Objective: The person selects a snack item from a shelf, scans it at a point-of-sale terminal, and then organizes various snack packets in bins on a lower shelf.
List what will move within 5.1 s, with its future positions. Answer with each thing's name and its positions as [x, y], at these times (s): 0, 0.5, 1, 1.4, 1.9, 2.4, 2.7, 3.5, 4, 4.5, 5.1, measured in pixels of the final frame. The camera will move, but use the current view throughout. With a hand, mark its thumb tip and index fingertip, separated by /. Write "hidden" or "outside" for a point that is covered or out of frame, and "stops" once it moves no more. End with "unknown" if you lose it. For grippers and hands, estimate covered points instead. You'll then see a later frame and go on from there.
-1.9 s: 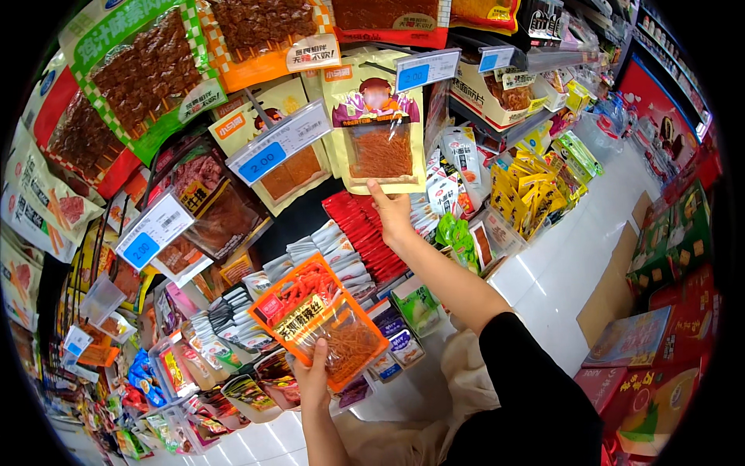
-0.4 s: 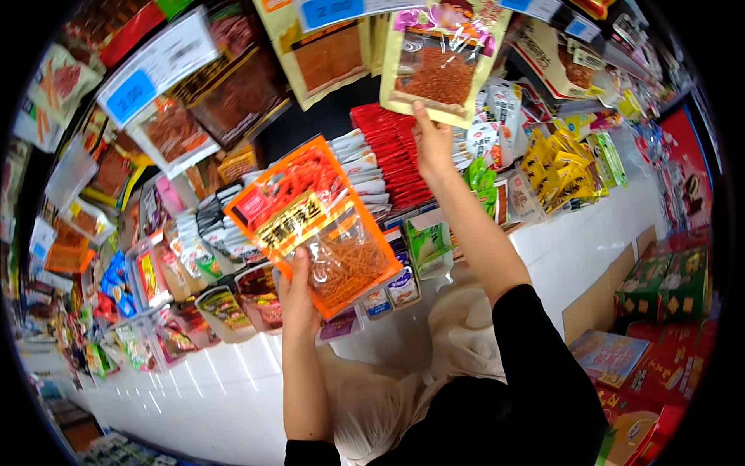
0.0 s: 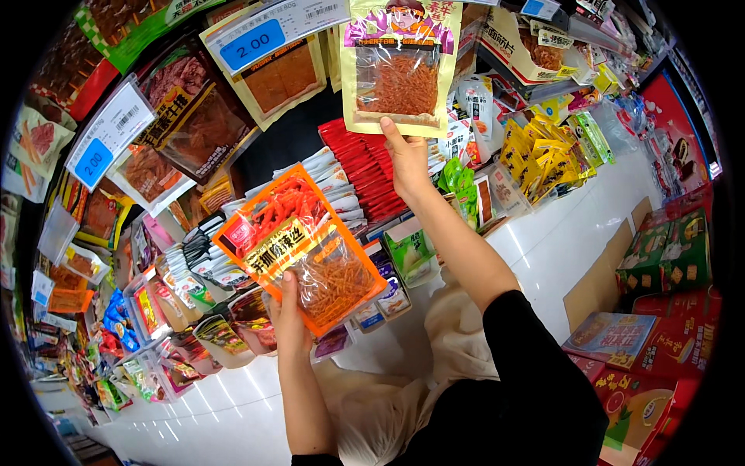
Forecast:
orange packet of spicy shreds: [300, 248] [305, 249] [310, 261] [321, 271] [303, 256] [268, 256] [247, 267] [235, 280] [229, 291] [236, 288] [227, 249]
pale yellow cartoon snack packet: [399, 61] [392, 52] [386, 40] stops
dark brown snack packet: [192, 114] [192, 114] [192, 114] [192, 114] [192, 114] [192, 114] [198, 108] [228, 90] [248, 70] [224, 99] [224, 99]
left hand: [286, 274]/[290, 262] [289, 270]/[296, 264] [303, 277]/[308, 271] [316, 281]/[324, 292] [310, 277]/[317, 273] [272, 281]/[288, 277] [257, 290]/[272, 279] [244, 294]/[264, 282] [250, 303]/[270, 295] [251, 303]/[269, 295] [254, 300]/[252, 274]
right hand: [384, 121]/[384, 120] [386, 122]/[385, 125] [340, 199]/[315, 184] [316, 216]/[310, 210] [293, 200]/[293, 195] [237, 99]/[255, 78] [220, 94]/[243, 78] [250, 67]/[261, 73] [259, 50]/[271, 54] [237, 116]/[261, 104] [206, 202]/[213, 191]

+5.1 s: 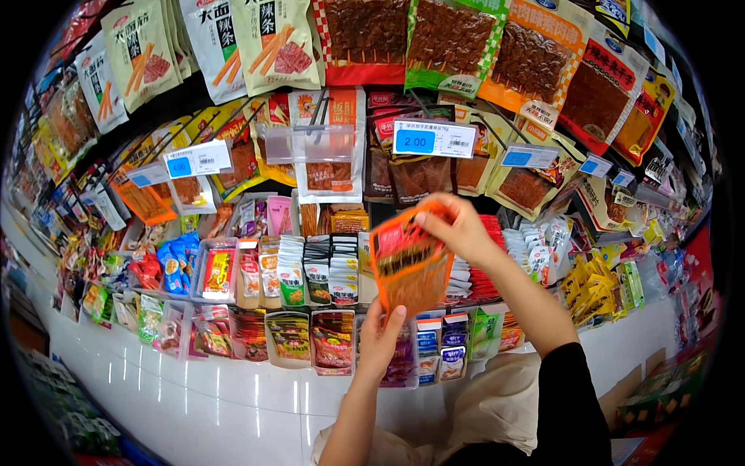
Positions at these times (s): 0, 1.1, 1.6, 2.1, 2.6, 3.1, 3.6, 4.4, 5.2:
orange packet of spicy shreds: [412, 259] [418, 188] [420, 181] [413, 174] [428, 172] [424, 174] [413, 182] stops
left hand: [400, 306]/[395, 289] [384, 301]/[393, 295] [380, 306]/[391, 301] [385, 304]/[390, 298] [395, 311]/[400, 305] [380, 317]/[388, 311] [403, 343]/[409, 337] [400, 379]/[393, 374] [275, 345]/[282, 339]
right hand: [419, 220]/[417, 217] [446, 143]/[444, 138] [446, 140]/[443, 136] [453, 161]/[459, 150] [452, 182]/[473, 170] [469, 182]/[469, 168] [498, 233]/[481, 227] [517, 274]/[499, 271] [249, 251]/[250, 248]

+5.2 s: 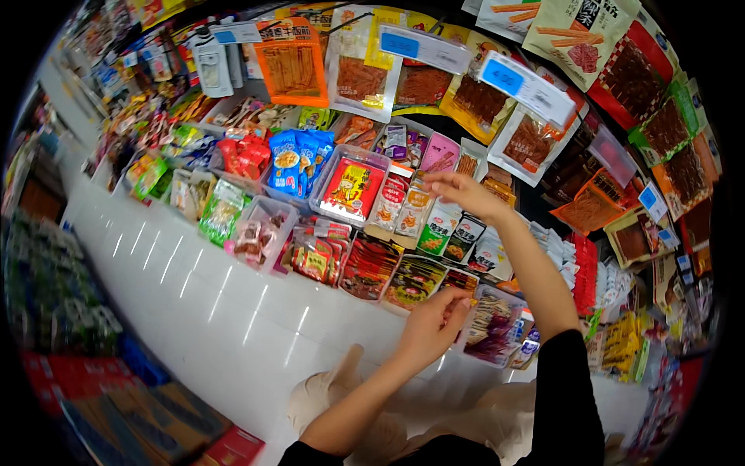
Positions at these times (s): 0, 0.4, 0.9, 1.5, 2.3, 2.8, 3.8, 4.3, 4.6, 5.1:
orange packet of spicy shreds: [596, 203] [596, 203] [596, 203] [596, 203] [596, 203] [592, 194] [607, 234] [605, 200] [591, 192] [591, 192]
yellow snack packet with red label: [424, 76] [424, 76] [434, 86] [405, 97] [428, 86] [428, 86] [428, 86] [428, 86] [428, 86] [422, 86]
left hand: [467, 302]/[467, 296] [388, 241]/[398, 243] [332, 247]/[340, 247] [366, 255]/[372, 257] [363, 326]/[365, 328] [457, 308]/[453, 312] [558, 236]/[553, 226] [474, 263]/[477, 248] [356, 330]/[360, 324] [374, 387]/[371, 366]
right hand: [438, 185]/[428, 180] [458, 131]/[456, 133] [441, 101]/[437, 108] [417, 125]/[410, 121] [438, 169]/[434, 164] [583, 232]/[578, 225] [593, 264]/[583, 255] [579, 250]/[582, 244] [542, 221]/[551, 209] [416, 79]/[426, 53]

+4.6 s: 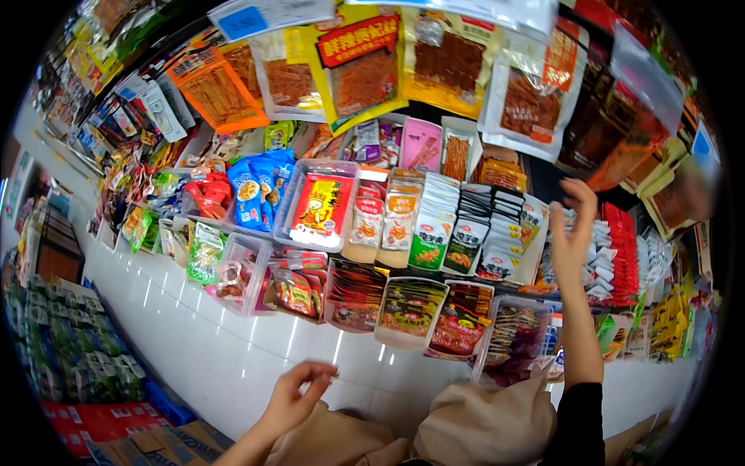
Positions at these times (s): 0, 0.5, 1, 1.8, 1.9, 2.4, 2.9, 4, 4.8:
yellow snack packet with red label: [362, 64] [365, 67] [384, 45] [384, 45] [384, 45] [384, 45] [384, 45] [384, 45] hidden
white and yellow snack packet: [291, 72] [291, 72] [300, 56] [298, 54] [298, 54] [298, 54] [311, 58] [265, 51] [265, 51]
orange beef tendon packet: [218, 87] [218, 87] [218, 87] [218, 87] [218, 87] [215, 91] [241, 99] [245, 95] [217, 77]
left hand: [329, 378]/[335, 370] [358, 438]/[354, 415] [361, 392]/[356, 373] [332, 286]/[338, 288] [317, 282]/[326, 289] [164, 324]/[175, 331] [136, 296]/[149, 305] [166, 261]/[177, 263] [168, 264]/[177, 265]
right hand: [558, 205]/[567, 186] [353, 61]/[354, 27] [326, 73]/[335, 41] [285, 77]/[312, 53] [244, 94]/[266, 64] [239, 105]/[236, 83] [251, 64]/[292, 43] [255, 76]/[271, 61] [199, 119]/[185, 102]

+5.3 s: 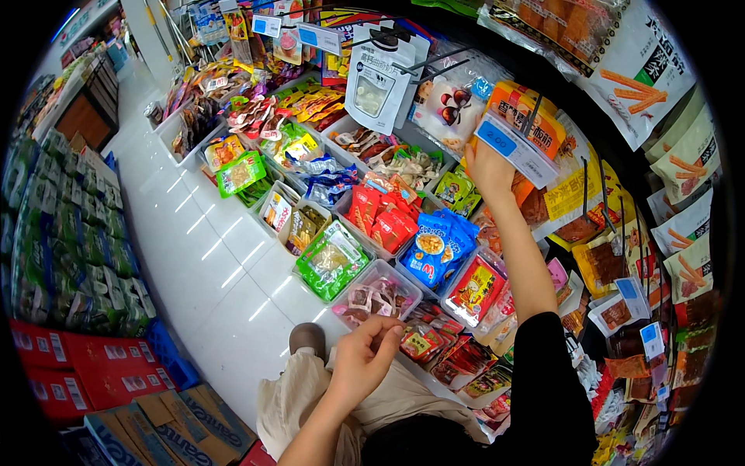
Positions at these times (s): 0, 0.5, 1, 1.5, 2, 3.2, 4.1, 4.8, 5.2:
white milk tablet pouch with cookie picture: [378, 82] [377, 81] [376, 84] [374, 73] [314, 96] [350, 96] [364, 83] [359, 88] [347, 103]
left hand: [398, 330]/[400, 329] [408, 337]/[411, 334] [397, 342]/[400, 340] [398, 340]/[401, 338] [401, 344]/[403, 340] [411, 333]/[410, 331] [414, 329]/[414, 329] stops
right hand: [473, 144]/[482, 117] [380, 110]/[390, 99] [387, 86]/[405, 78] [386, 79]/[403, 72] [357, 80]/[357, 83] [371, 88]/[378, 86] [380, 76]/[400, 75] [386, 54]/[395, 56] [368, 61]/[383, 63]

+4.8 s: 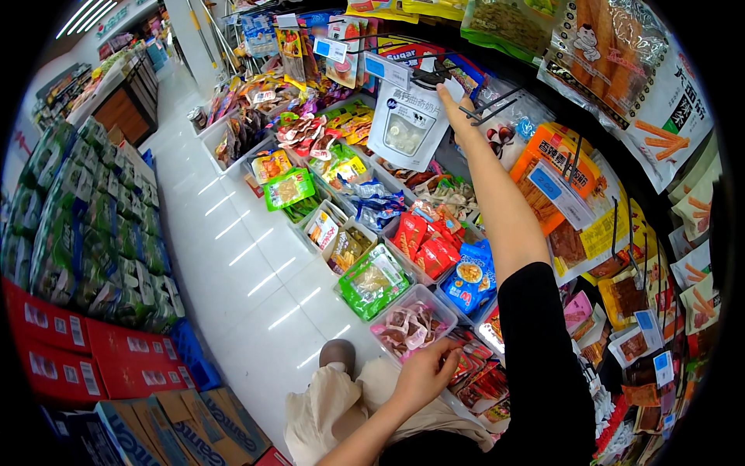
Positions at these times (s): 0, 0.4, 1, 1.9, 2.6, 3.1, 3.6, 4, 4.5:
white milk tablet pouch with cookie picture: [410, 116] [399, 131] [338, 193] [323, 330] [276, 250] [261, 216] [242, 180] [289, 176] [296, 167]
left hand: [457, 352]/[456, 350] [454, 352]/[454, 348] [443, 345]/[442, 342] [295, 324]/[287, 308] [269, 245]/[275, 235] [258, 188]/[268, 175] [236, 154]/[243, 144] [284, 149]/[287, 142] [281, 139]/[285, 142]
right hand: [437, 86]/[444, 88] [423, 93]/[434, 95] [348, 151]/[358, 155] [324, 297]/[324, 279] [281, 240]/[293, 233] [273, 189]/[295, 181] [265, 147]/[279, 141] [315, 142]/[320, 139] [316, 132]/[317, 128]

